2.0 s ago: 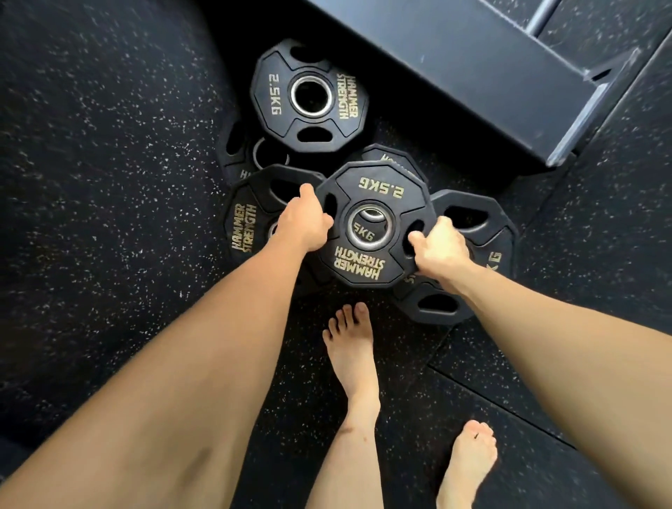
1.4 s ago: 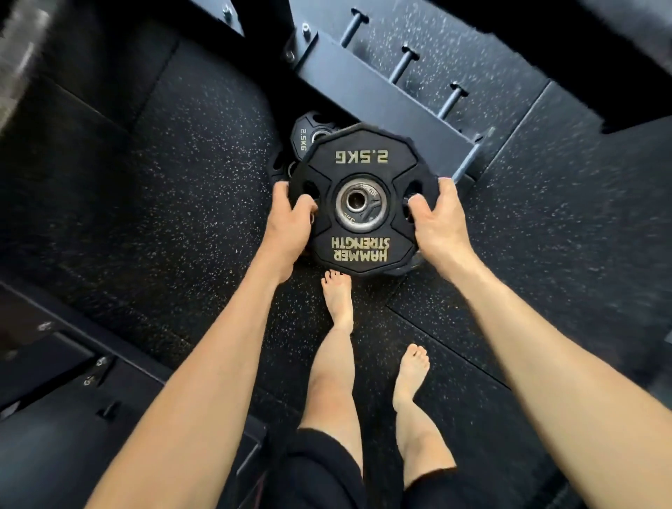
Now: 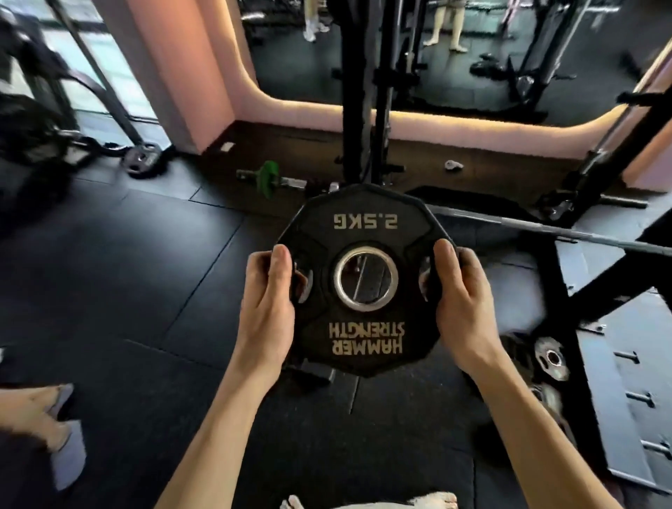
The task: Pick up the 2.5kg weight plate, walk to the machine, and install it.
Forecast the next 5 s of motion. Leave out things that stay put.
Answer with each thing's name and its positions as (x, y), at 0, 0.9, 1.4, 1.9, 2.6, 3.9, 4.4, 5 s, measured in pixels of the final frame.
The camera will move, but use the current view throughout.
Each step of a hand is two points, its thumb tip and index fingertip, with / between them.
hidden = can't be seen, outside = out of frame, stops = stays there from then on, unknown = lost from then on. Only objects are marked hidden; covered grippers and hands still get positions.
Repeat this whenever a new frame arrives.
black 2.5kg weight plate: (365, 279) (47, 155) (13, 93) (56, 47) outside outside outside outside
left hand: (284, 246)/(302, 263) outside outside (12, 26)/(29, 41) outside outside outside outside
right hand: (441, 242)/(433, 269) (90, 116)/(100, 141) (43, 67)/(56, 89) (79, 25)/(87, 44) outside outside outside outside

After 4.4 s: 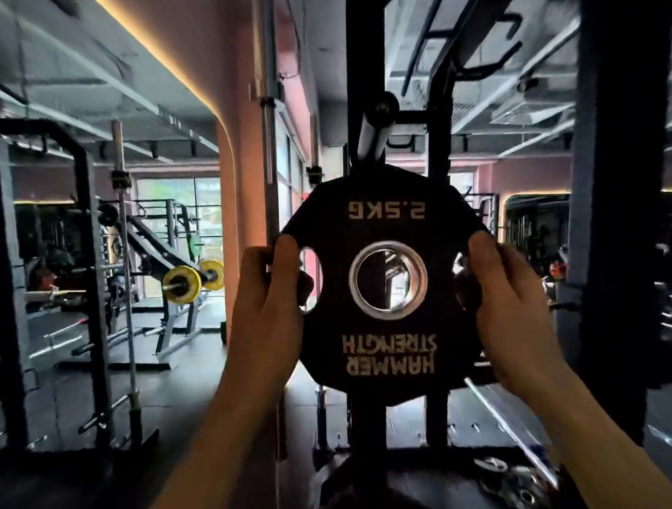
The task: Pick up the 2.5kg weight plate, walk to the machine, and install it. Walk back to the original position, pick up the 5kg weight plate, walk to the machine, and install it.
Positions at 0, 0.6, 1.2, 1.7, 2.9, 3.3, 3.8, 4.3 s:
black 2.5kg weight plate: (387, 279) (401, 84) (374, 141) (369, 156) (367, 189) hidden hidden hidden
left hand: (284, 233)/(299, 268) (317, 39)/(326, 77) (323, 115)/(327, 128) (326, 136)/(330, 150) (329, 305)/(332, 306) (311, 504)/(318, 505) outside outside
right hand: (478, 234)/(461, 267) (482, 31)/(454, 64) (421, 110)/(410, 133) (409, 130)/(401, 144) (424, 298)/(418, 302) (438, 482)/(427, 489) outside unknown

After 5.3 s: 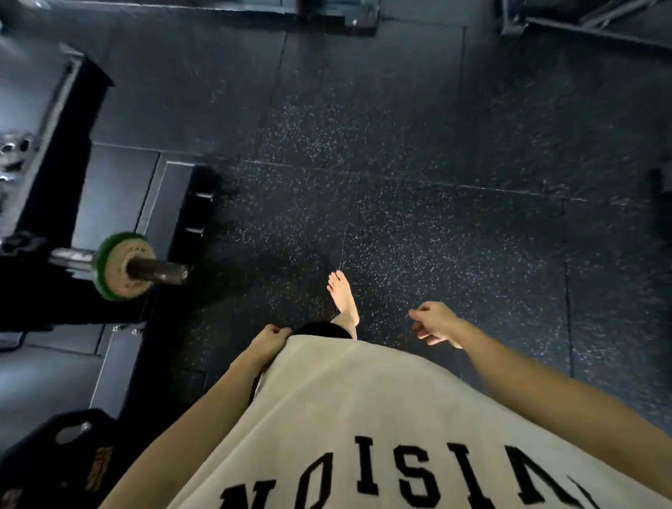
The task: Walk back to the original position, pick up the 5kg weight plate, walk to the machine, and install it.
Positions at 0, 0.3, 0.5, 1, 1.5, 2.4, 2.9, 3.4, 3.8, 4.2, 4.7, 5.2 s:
black 5kg weight plate: (13, 149) (13, 149) (13, 149) (13, 149) (13, 149) (13, 149) (13, 149) (13, 149) (13, 149) (11, 153) outside outside
left hand: (289, 323)/(283, 330) (286, 209)/(282, 215) (283, 158)/(279, 167) (235, 70)/(236, 80) (142, 10)/(147, 22) outside outside outside (15, 138)/(26, 143) (23, 145)/(36, 155) outside outside
right hand: (411, 306)/(413, 313) (409, 199)/(410, 207) (392, 148)/(394, 157) (331, 10)/(334, 18) outside outside outside outside outside outside outside outside

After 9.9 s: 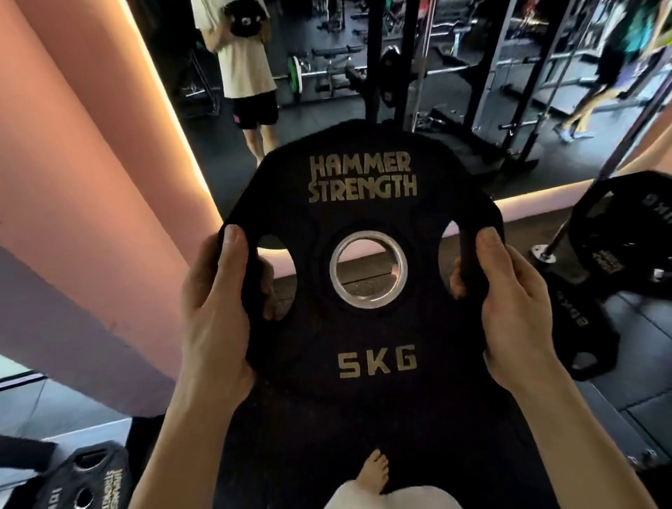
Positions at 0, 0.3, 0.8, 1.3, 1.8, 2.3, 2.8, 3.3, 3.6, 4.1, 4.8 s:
black 5kg weight plate: (369, 270) (407, 181) (478, 106) (578, 31) outside outside outside outside outside outside outside
left hand: (238, 232)/(261, 247) (320, 135)/(334, 153) (428, 61)/(430, 83) outside outside outside outside outside outside outside (611, 140)/(618, 138)
right hand: (486, 233)/(457, 274) (512, 153)/(482, 188) (569, 101)/(536, 122) outside/(650, 46) outside outside outside outside outside outside outside

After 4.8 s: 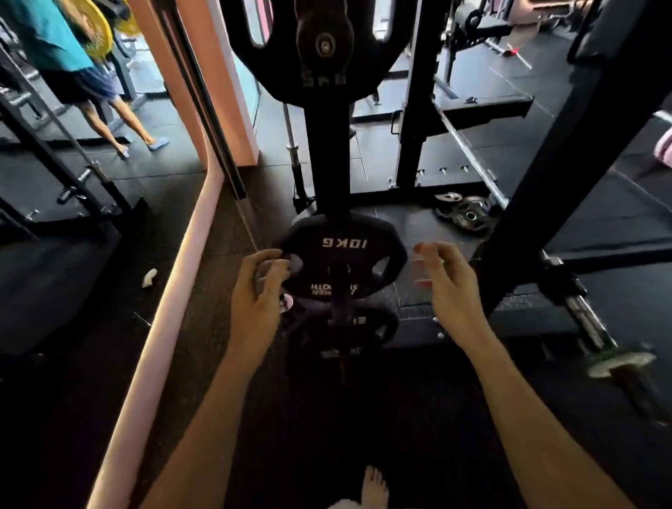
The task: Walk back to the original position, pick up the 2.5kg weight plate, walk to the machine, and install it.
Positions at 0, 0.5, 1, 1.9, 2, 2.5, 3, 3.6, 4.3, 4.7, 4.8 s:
left hand: (283, 266)/(285, 257) (317, 486)/(319, 480) outside outside outside outside unknown
right hand: (426, 245)/(415, 248) (427, 508)/outside outside outside outside outside outside outside outside outside outside

